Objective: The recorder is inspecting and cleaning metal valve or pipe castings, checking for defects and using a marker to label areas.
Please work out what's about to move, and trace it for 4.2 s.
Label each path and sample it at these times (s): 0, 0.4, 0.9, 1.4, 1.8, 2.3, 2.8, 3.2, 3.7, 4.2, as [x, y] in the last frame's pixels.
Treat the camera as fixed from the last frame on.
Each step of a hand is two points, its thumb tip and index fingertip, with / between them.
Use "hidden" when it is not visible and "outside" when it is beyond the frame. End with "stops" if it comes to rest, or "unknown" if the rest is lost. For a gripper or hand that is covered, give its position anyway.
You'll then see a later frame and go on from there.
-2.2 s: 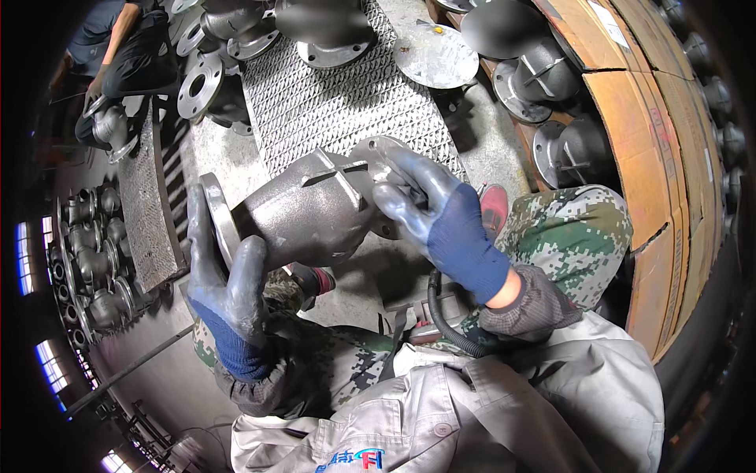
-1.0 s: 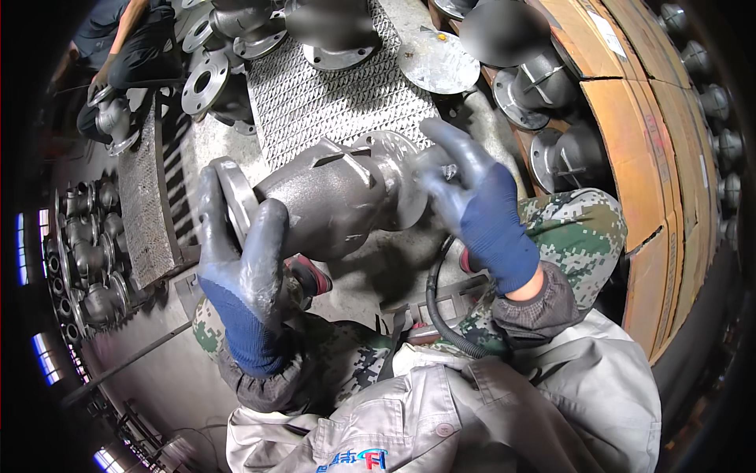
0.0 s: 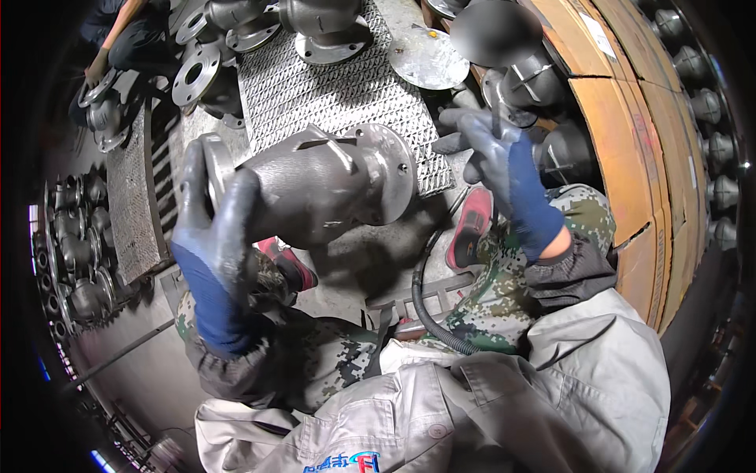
flanged steel valve casting: [310, 187] [275, 194] [276, 221] [309, 198] [278, 244] [267, 223] [253, 218] [246, 213] [265, 206] [280, 216]
long flat metal scraper: [496, 124] [391, 172] [403, 173] [428, 156] [455, 137] [503, 106] [448, 51] [443, 49] hidden hidden
left hand: [245, 200]/[243, 151] [181, 208]/[190, 196] [214, 243]/[192, 206] [282, 235]/[247, 198] [293, 220]/[230, 186] [286, 230]/[216, 182] [286, 251]/[215, 188] [293, 240]/[201, 183] [252, 271]/[198, 188] [249, 271]/[193, 204]
right hand: [467, 123]/[446, 120] [383, 179]/[376, 182] [388, 175]/[385, 191] [406, 179]/[405, 172] [434, 113]/[420, 104] [406, 132]/[366, 120] [377, 122]/[349, 123] [365, 131]/[360, 129] [408, 123]/[373, 94] [406, 145]/[388, 128]

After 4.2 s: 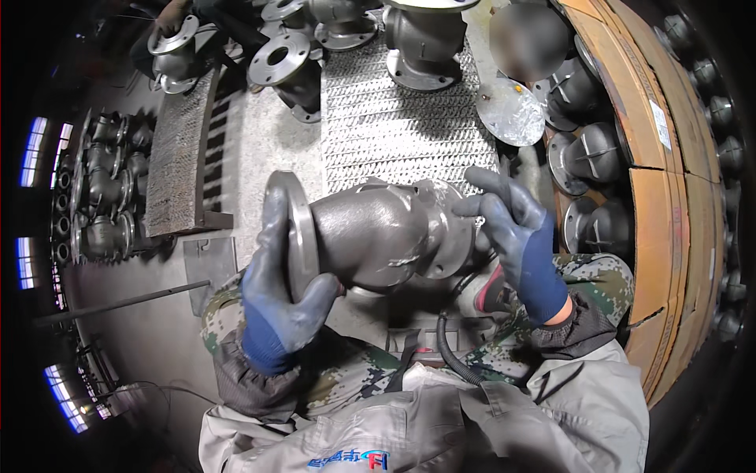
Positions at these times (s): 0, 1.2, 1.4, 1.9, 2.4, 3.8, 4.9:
flanged steel valve casting: [366, 234] [370, 242] [367, 225] [387, 231] [473, 217] [378, 205] [383, 199]
long flat metal scraper: hidden hidden hidden [507, 189] hidden hidden [602, 216]
pencil die grinder with hose: [443, 325] [443, 325] [443, 325] [443, 325] [443, 325] [443, 325] [480, 269]
left hand: [320, 278]/[276, 196] [327, 263]/[339, 220] [224, 193]/[243, 165] [306, 202]/[346, 195] [452, 207]/[445, 171] [363, 272]/[353, 219] [455, 319]/[443, 321]
right hand: [494, 201]/[478, 179] [387, 241]/[377, 216] [421, 190]/[410, 167] [472, 196]/[452, 178] [529, 181]/[517, 161] [463, 192]/[452, 167] [583, 188]/[540, 180]

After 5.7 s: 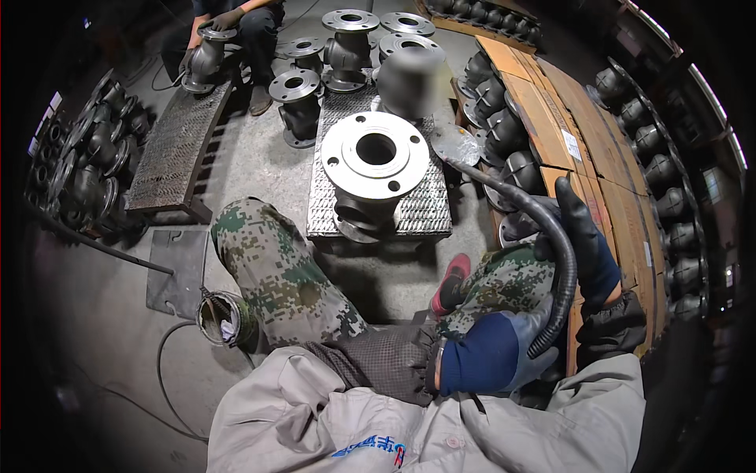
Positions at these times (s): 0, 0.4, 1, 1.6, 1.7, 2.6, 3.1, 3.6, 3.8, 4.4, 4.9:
long flat metal scraper: [537, 194] [561, 228] hidden hidden hidden hidden hidden hidden hidden hidden hidden
pencil die grinder with hose: [502, 189] [468, 187] [356, 208] [397, 157] [397, 157] [393, 171] [394, 173] [392, 178] [390, 176] [354, 239] hidden
left hand: [551, 352]/[550, 303] [393, 198]/[438, 194] [355, 188]/[394, 197] [365, 197]/[378, 189] [365, 197]/[378, 189] [366, 198]/[378, 189] [367, 200]/[377, 188] [368, 200]/[376, 189] [368, 205]/[380, 199] [367, 234]/[376, 227] [287, 171]/[295, 176]
right hand: [562, 184]/[524, 204] [527, 250]/[491, 211] [374, 243]/[382, 251] [424, 158]/[406, 146] [424, 160]/[405, 148] [425, 161]/[403, 150] [425, 163]/[403, 152] [428, 168]/[405, 157] [422, 175]/[401, 159] [375, 262]/[383, 270] [428, 138]/[427, 142]

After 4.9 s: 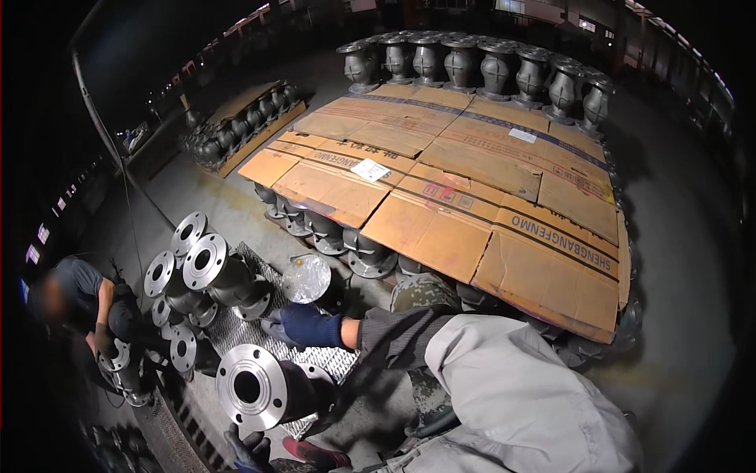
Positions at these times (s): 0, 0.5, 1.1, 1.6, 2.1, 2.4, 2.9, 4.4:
flanged steel valve casting: [269, 388] [256, 371] [446, 110] [464, 132] stops
long flat metal scraper: hidden hidden hidden hidden hidden [256, 362] [240, 364] [335, 365]
left hand: [232, 436]/[241, 428] [208, 392]/[186, 379] [411, 80]/[415, 59] [440, 82]/[441, 93] [400, 300]/[395, 284] [295, 374]/[299, 370] [271, 393]/[274, 396] [300, 390]/[286, 379]
right hand: [267, 331]/[272, 329] [254, 314]/[251, 323] [474, 44]/[467, 48] [506, 68]/[495, 72] [390, 213]/[353, 225] [308, 398]/[287, 401] [316, 453]/[310, 441] outside

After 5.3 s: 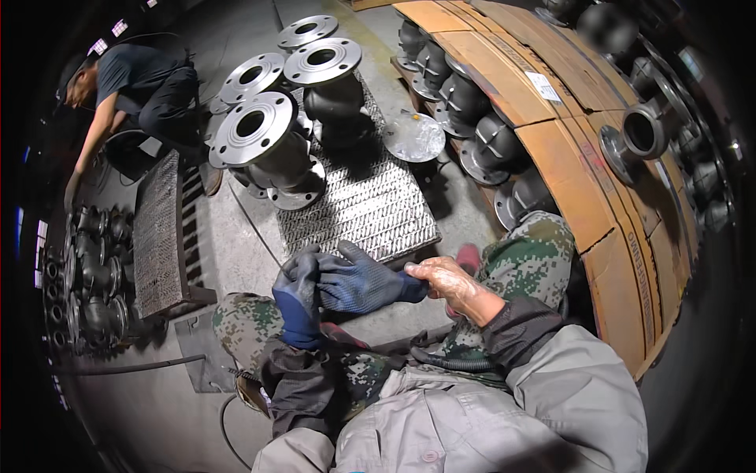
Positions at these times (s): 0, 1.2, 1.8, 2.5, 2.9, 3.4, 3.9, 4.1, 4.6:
flanged steel valve casting: [272, 150] [272, 150] [272, 150] [272, 150] [265, 146] [288, 207] [366, 220] [350, 226] [300, 235]
long flat metal scraper: [262, 234] hidden hidden [375, 172] [403, 134] [376, 139] [396, 132] [385, 129] [301, 157]
left hand: [309, 255]/[315, 249] [430, 305]/[428, 305] [443, 313]/[444, 333] [393, 212]/[395, 217] [288, 145]/[272, 115] [215, 176]/[233, 171] [314, 185]/[317, 187] [291, 193]/[298, 195] [247, 217]/[235, 197]
right hand: [410, 263]/[416, 278] [412, 261]/[395, 248] [382, 257]/[362, 251] [374, 167]/[359, 177] [399, 130]/[380, 132] [363, 136]/[350, 145] [396, 155]/[400, 174] [385, 159]/[383, 173] [302, 187]/[305, 201]

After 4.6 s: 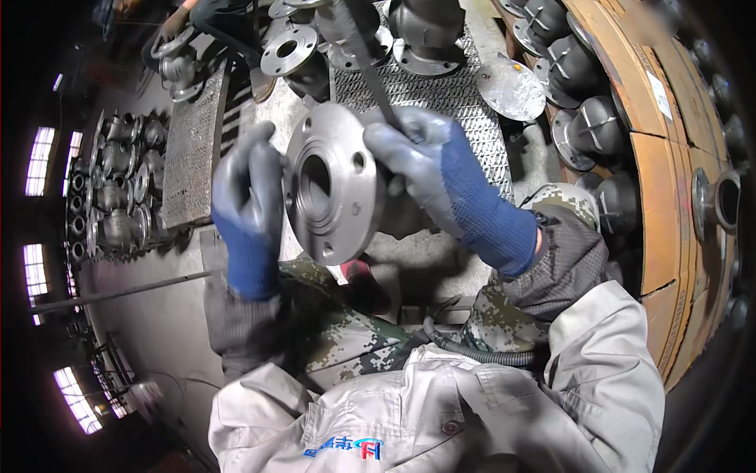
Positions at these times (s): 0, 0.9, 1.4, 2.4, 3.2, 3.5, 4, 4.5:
flanged steel valve casting: [354, 187] [343, 199] [344, 183] [340, 187] [358, 183] [340, 194] [345, 202] [350, 189]
long flat metal scraper: [376, 85] [458, 170] [463, 150] [448, 164] [460, 192] [448, 168] [462, 168] [469, 163]
left hand: [287, 151]/[275, 122] [280, 226]/[273, 216] [283, 208]/[277, 184] [270, 204]/[267, 183] [266, 192]/[268, 173] [233, 204]/[252, 193] [271, 223]/[240, 196] [259, 198]/[255, 173]
right hand: [371, 129]/[370, 145] [452, 177]/[441, 180] [456, 155]/[441, 154] [446, 178]/[438, 170] [453, 183]/[444, 184] [442, 179]/[433, 187] [452, 170]/[439, 172] [464, 152]/[443, 155]

